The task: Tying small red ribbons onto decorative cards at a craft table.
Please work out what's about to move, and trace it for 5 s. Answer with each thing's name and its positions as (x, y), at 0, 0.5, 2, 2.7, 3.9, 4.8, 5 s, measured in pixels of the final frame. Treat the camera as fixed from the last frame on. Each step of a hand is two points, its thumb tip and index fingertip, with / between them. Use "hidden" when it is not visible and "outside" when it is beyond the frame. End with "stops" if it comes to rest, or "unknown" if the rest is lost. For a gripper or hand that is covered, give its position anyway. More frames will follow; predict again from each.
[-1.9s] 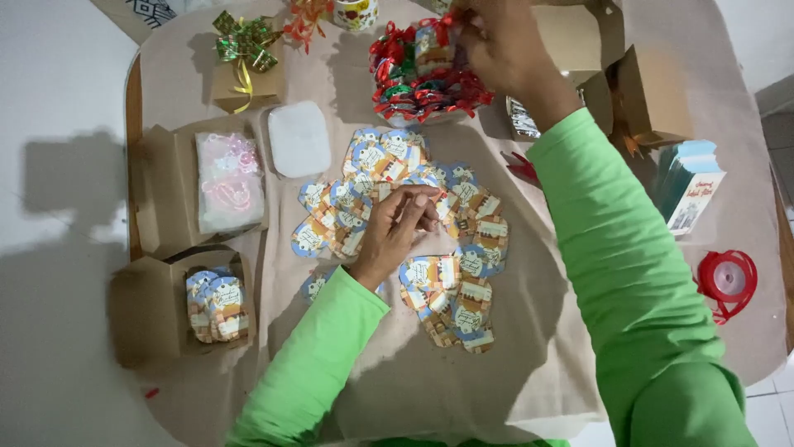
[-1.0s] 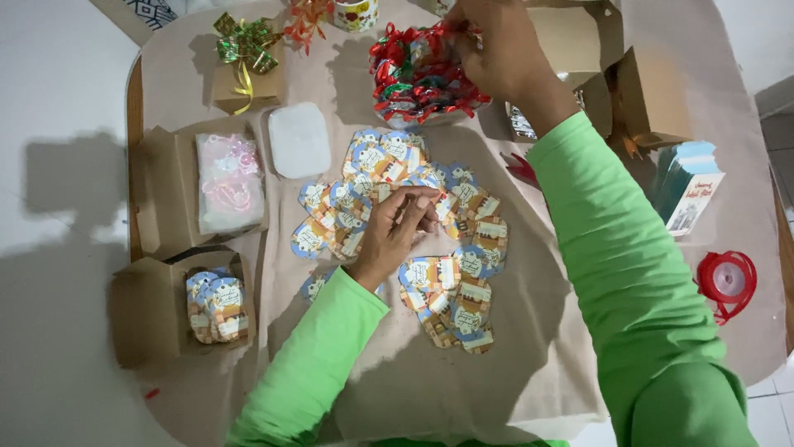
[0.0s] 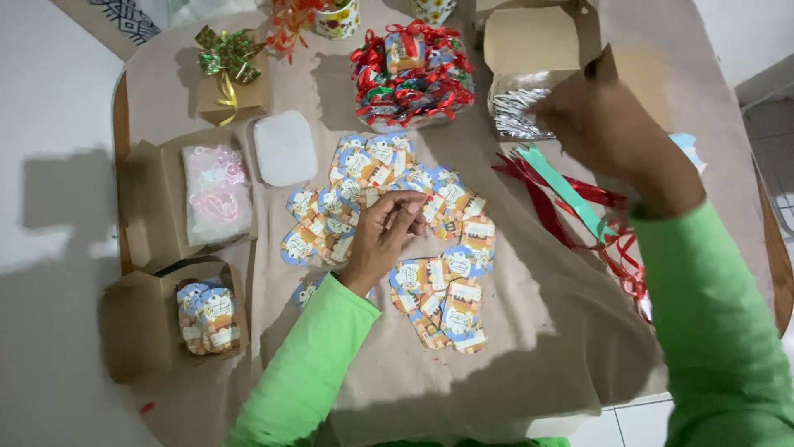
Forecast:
small red ribbon bow: (428, 197) (432, 197) (434, 204) (432, 214) (427, 208) (421, 197) (424, 195)
left hand: (416, 206)/(427, 201) (422, 210)/(430, 201) (415, 212)/(405, 171) (428, 221)/(429, 223) (414, 213)/(417, 202) (405, 212)/(414, 205) (423, 215)/(423, 196)
right hand: (536, 115)/(536, 122) (623, 205)/(612, 204) (448, 220)/(443, 216) (442, 213)/(430, 204) (431, 217)/(430, 208) (421, 214)/(425, 207) (425, 206)/(427, 198)

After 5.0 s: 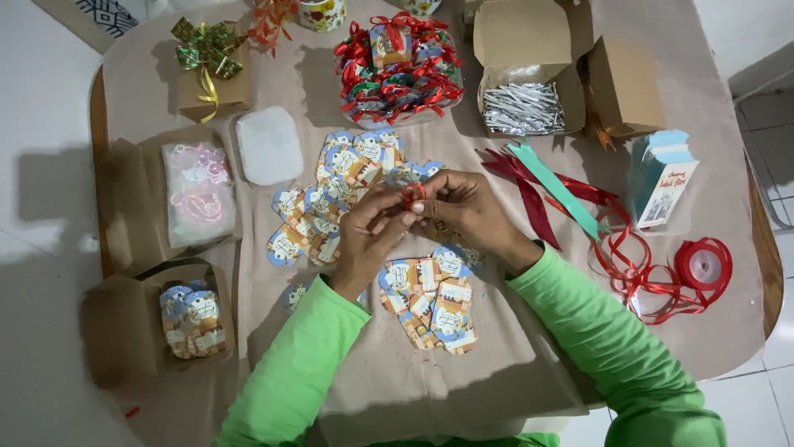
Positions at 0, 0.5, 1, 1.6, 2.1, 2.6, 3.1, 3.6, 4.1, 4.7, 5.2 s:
small red ribbon bow: (413, 195) (414, 199) (418, 204) (413, 218) (417, 217) (419, 213) (419, 214) (424, 209) (423, 209) (414, 202) (415, 205)
left hand: (412, 215)/(413, 196) (413, 214)/(410, 207) (417, 220)/(412, 216) (415, 225)/(414, 219) (416, 226)/(417, 213) (419, 222)/(419, 214) (419, 224)/(422, 219) (414, 216)/(417, 210) (412, 216)/(417, 210) (407, 210)/(409, 208) (409, 211)/(411, 207)
right hand: (415, 207)/(417, 198) (413, 215)/(414, 184) (423, 218)/(412, 192) (414, 214)/(414, 215) (419, 219)/(417, 208) (420, 222)/(418, 203) (425, 222)/(419, 205) (524, 107)/(519, 114) (515, 116)/(523, 117) (519, 105)/(513, 105) (530, 115)/(529, 116)

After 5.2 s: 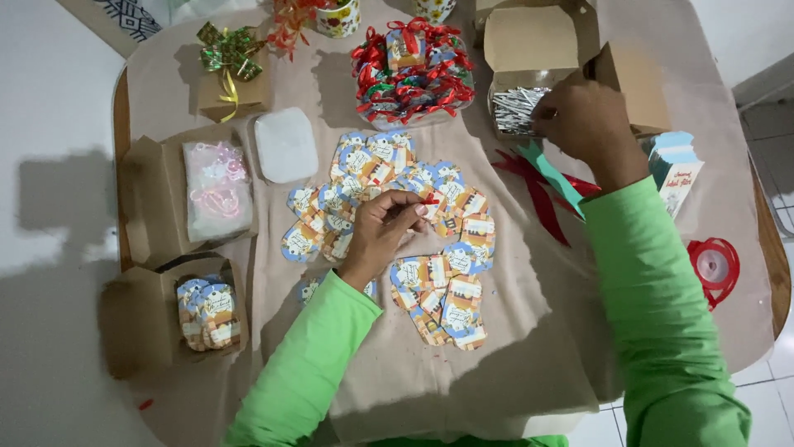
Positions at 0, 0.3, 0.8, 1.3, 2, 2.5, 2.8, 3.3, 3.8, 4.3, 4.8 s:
small red ribbon bow: (428, 202) (429, 202) (431, 202) (430, 203) (429, 202) (408, 187) (416, 192) (424, 192) (422, 196) (418, 210) (421, 201)
silver twist tie: hidden hidden hidden (535, 94) (533, 89) (436, 176) (420, 187) hidden hidden hidden hidden
left hand: (422, 208)/(424, 205) (421, 209)/(424, 207) (422, 209)/(424, 206) (423, 209)/(423, 208) (422, 208)/(425, 206) (402, 197)/(404, 192) (410, 200)/(409, 195) (417, 202)/(417, 201) (413, 204)/(415, 206) (417, 210)/(418, 208) (424, 210)/(424, 201)
right hand: (539, 118)/(538, 119) (539, 121)/(536, 127) (547, 100)/(545, 107) (543, 104)/(543, 94) (542, 89)/(543, 86) (452, 182)/(438, 172) (421, 200)/(427, 177) (422, 201)/(439, 176) (421, 206)/(433, 176) (426, 209)/(419, 197) (429, 205)/(422, 201)

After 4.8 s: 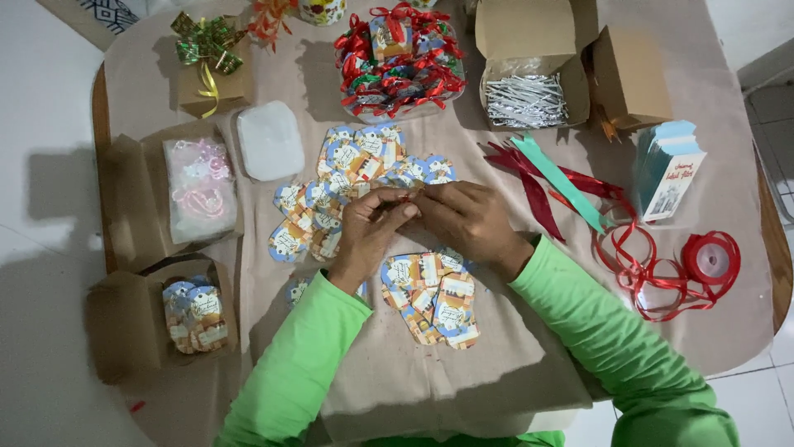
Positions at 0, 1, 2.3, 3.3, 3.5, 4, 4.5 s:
silver twist tie: hidden hidden (430, 221) (421, 213) (432, 222) (414, 192) (414, 193)
left hand: (414, 207)/(414, 198) (409, 204)/(413, 196) (417, 212)/(424, 211) (414, 209)/(418, 204) (415, 210)/(421, 206) (396, 201)/(408, 193) (408, 205)/(416, 197)
right hand: (417, 204)/(410, 200) (409, 211)/(401, 196) (428, 210)/(433, 218) (419, 212)/(417, 211) (428, 210)/(433, 217) (424, 200)/(422, 199) (420, 210)/(418, 213)

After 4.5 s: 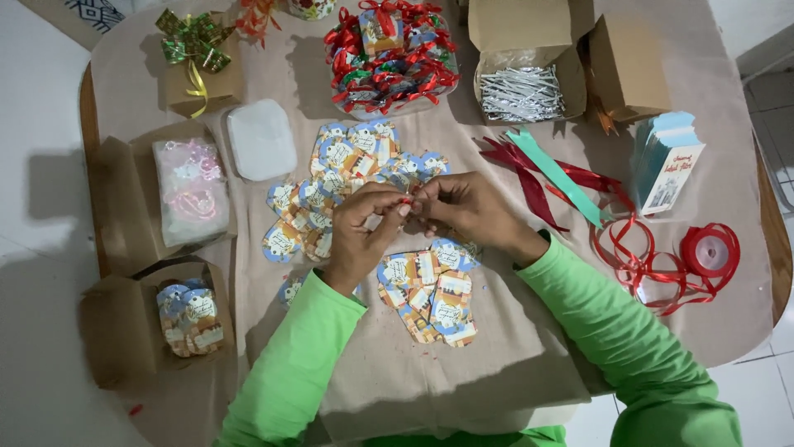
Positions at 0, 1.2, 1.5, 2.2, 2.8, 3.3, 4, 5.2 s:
small red ribbon bow: (406, 200) (366, 177) (368, 176) (367, 179) (360, 176) (360, 176) (360, 177) (383, 184)
silver twist tie: (408, 190) (372, 167) (373, 166) (374, 167) (371, 170) (374, 172) hidden hidden
blue and orange decorative card: hidden (419, 198) (424, 196) (410, 165) (403, 177) (405, 182) (402, 183) (410, 205)
left hand: (402, 202)/(410, 194) (365, 184)/(368, 182) (366, 184)/(371, 183) (369, 184)/(372, 183) (362, 182)/(365, 179) (362, 182)/(363, 178) (357, 184)/(358, 184) (383, 191)/(377, 191)
right hand: (415, 207)/(413, 210) (410, 216)/(415, 183) (412, 219)/(424, 180) (440, 174)/(430, 166) (432, 192)/(424, 160) (426, 183)/(425, 178) (426, 189)/(427, 183) (425, 206)/(418, 203)

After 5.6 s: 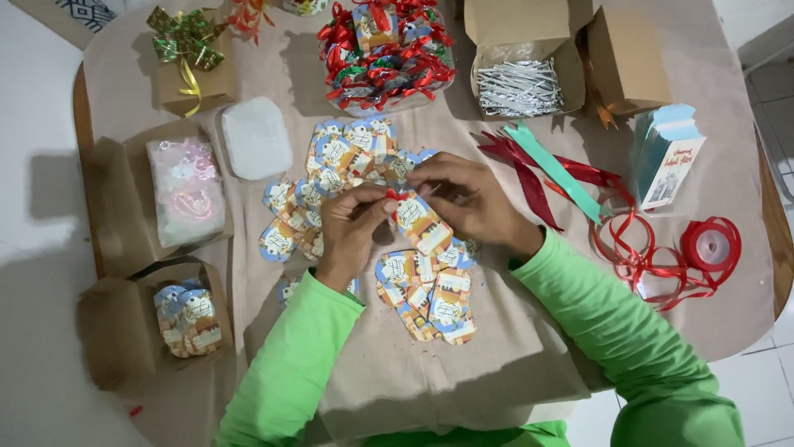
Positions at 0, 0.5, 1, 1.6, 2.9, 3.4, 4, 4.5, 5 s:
small red ribbon bow: (395, 195) (399, 199) (400, 199) (399, 196) (396, 218) (393, 218) (393, 217) (402, 222) (409, 215)
blue and orange decorative card: (421, 223) (423, 231) (427, 227) (421, 227) (391, 261) (382, 262) (388, 262) (397, 263) (422, 247)
left hand: (398, 207)/(394, 205) (398, 207)/(395, 203) (398, 208)/(394, 206) (397, 207)/(390, 203) (395, 223)/(402, 197) (396, 223)/(405, 197) (388, 219)/(401, 195) (399, 224)/(408, 187) (409, 220)/(400, 181)
right hand: (419, 197)/(406, 175) (415, 208)/(395, 191) (416, 203)/(398, 188) (410, 212)/(395, 191) (401, 230)/(394, 222) (405, 223)/(400, 222) (401, 234)/(392, 226) (407, 229)/(398, 222) (415, 212)/(419, 222)

